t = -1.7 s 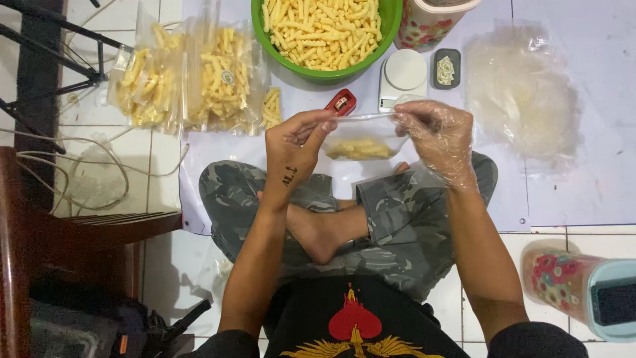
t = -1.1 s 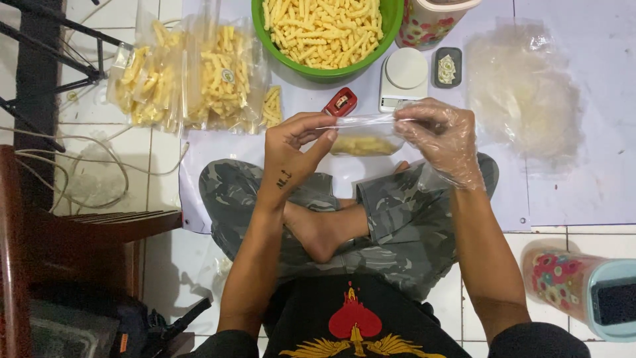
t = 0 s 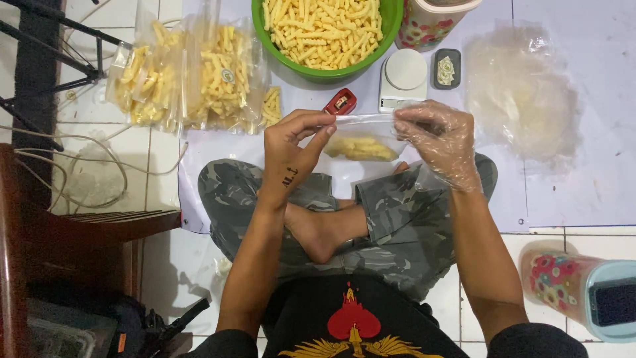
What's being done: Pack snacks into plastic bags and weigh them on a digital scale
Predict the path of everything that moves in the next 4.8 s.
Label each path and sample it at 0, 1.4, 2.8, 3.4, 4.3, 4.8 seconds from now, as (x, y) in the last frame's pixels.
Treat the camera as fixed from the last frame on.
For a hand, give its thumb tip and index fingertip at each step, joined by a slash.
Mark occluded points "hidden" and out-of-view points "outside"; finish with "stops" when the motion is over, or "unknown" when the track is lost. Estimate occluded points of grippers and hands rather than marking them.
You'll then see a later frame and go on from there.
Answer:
small clear bag of yellow snacks: (362, 142) (360, 148) (358, 143) (364, 133) (394, 110) (387, 124)
left hand: (332, 128)/(334, 117) (325, 119)/(327, 116) (318, 127)/(331, 120) (324, 126)/(299, 90) (218, 195)/(210, 187) (328, 107)/(321, 104)
right hand: (392, 126)/(398, 115) (390, 125)/(392, 119) (392, 130)/(393, 123) (382, 137)/(382, 140) (409, 104)/(406, 100) (402, 122)/(395, 119)

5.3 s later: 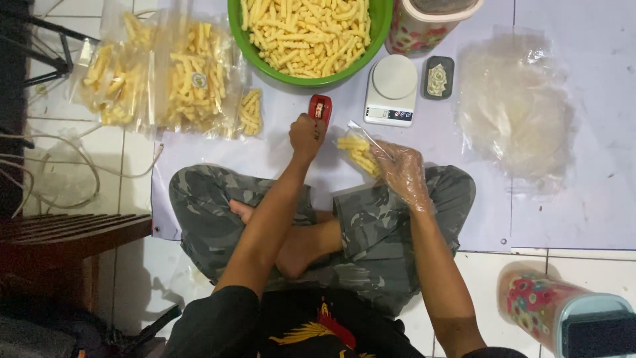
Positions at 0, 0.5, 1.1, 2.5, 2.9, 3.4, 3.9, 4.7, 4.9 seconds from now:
small clear bag of yellow snacks: (359, 151) (357, 158) (354, 160) (341, 164) (326, 173) (327, 175) (328, 179) (325, 185) (328, 190)
left hand: (317, 124)/(311, 127) (320, 112)/(323, 115) (321, 126)/(324, 127) (337, 146)/(342, 149) (309, 146)/(316, 148) (310, 170)/(316, 168) (320, 170)/(319, 153) (318, 169)/(302, 160) (318, 174)/(318, 177)
right hand: (376, 151)/(371, 148) (368, 156)/(364, 151) (367, 157)/(363, 153) (346, 155)/(340, 149) (345, 166)/(342, 159) (349, 161)/(346, 159) (338, 166)/(335, 164) (334, 174)/(331, 171) (333, 176)/(328, 173)

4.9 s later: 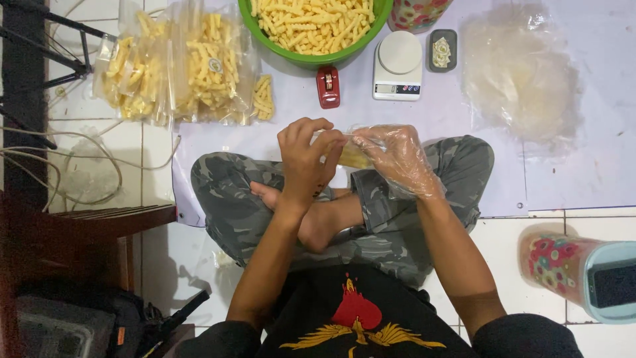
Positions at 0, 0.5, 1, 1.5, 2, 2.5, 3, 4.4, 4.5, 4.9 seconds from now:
small clear bag of yellow snacks: (352, 152) (348, 156) (340, 151) (345, 154) (347, 152) (347, 152) (347, 153) (347, 154) (347, 155) (328, 156)
left hand: (341, 139)/(342, 140) (339, 147)/(340, 140) (331, 140)/(330, 133) (336, 133)/(338, 136) (337, 137)/(337, 141) (336, 135)/(336, 138) (335, 136)/(335, 136) (335, 144)/(334, 135) (334, 145)/(334, 139) (312, 142)/(311, 144)
right hand: (356, 137)/(351, 136) (352, 144)/(345, 142) (345, 140)/(339, 139) (351, 141)/(346, 141) (358, 137)/(353, 138) (358, 138)/(354, 138) (358, 139)/(353, 139) (357, 139)/(351, 138) (354, 141)/(349, 140) (331, 147)/(329, 121)

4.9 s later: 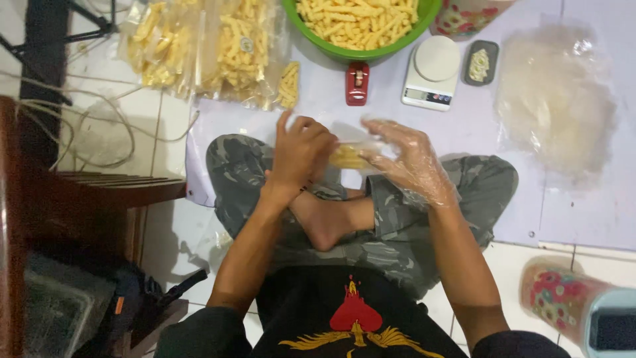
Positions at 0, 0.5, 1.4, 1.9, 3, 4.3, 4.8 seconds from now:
small clear bag of yellow snacks: (350, 156) (126, 26) hidden hidden hidden hidden hidden
clear plastic bag: hidden hidden hidden hidden (565, 114) (427, 92) (366, 114)
left hand: (335, 140)/(333, 141) (104, 23)/(105, 26) (179, 48)/(142, 14) (279, 109)/(278, 98) (276, 109)/(280, 104) (402, 110)/(402, 96) (333, 88)/(345, 122)
right hand: (359, 150)/(360, 123) (393, 137)/(392, 126) (462, 124)/(464, 112) (573, 106)/(628, 92) (561, 92)/(608, 90) (466, 120)/(416, 113) (402, 146)/(393, 137)

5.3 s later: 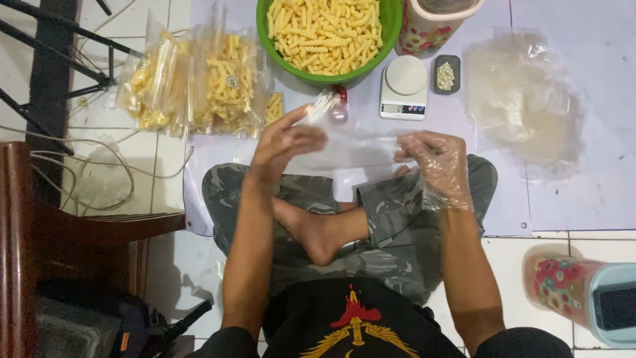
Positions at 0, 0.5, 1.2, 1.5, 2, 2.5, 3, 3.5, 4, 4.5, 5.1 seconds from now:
clear plastic bag: (350, 139) (356, 146) (348, 150) (359, 149) (356, 151) (360, 151) (341, 160) (323, 149) (343, 155) (352, 148) (347, 156)
left hand: (291, 137)/(307, 109) (303, 119)/(318, 147) (295, 132)/(302, 131) (311, 150)/(313, 135) (335, 152)/(318, 165) (323, 137)/(319, 165) (326, 147)/(296, 168) (324, 147)/(306, 163) (358, 172)/(345, 148) (350, 159)/(346, 145) (325, 159)/(336, 148)
right hand: (400, 137)/(396, 141) (403, 132)/(396, 159) (382, 153)/(380, 157) (400, 144)/(397, 149) (394, 148)/(390, 153) (395, 150)/(391, 158) (376, 151)/(403, 123) (313, 169)/(330, 142) (355, 138)/(346, 130) (368, 141)/(358, 131) (353, 154)/(354, 152)

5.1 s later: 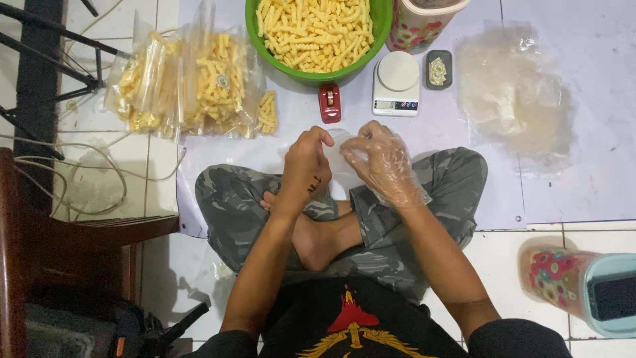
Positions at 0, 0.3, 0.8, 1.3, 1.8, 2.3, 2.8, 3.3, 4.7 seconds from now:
clear plastic bag: (339, 154) (332, 158) (269, 150) (226, 125) (235, 81) outside (325, 7) (321, 4) (333, 12)
handful of yellow snack sticks: hidden hidden hidden hidden (341, 38) outside (352, 7) (339, 4) (347, 7)
left hand: (316, 158)/(327, 146) (307, 177)/(319, 157) (251, 174)/(262, 156) (206, 156)/(209, 140) (217, 108)/(223, 98) (294, 8)/outside (314, 7)/outside (319, 13)/(319, 8) (313, 14)/(316, 5)
right hand: (344, 152)/(346, 150) (342, 132)/(340, 132) (339, 32)/(348, 20) (305, 57)/(315, 34) (341, 42)/(327, 30) outside outside outside outside/(354, 6)

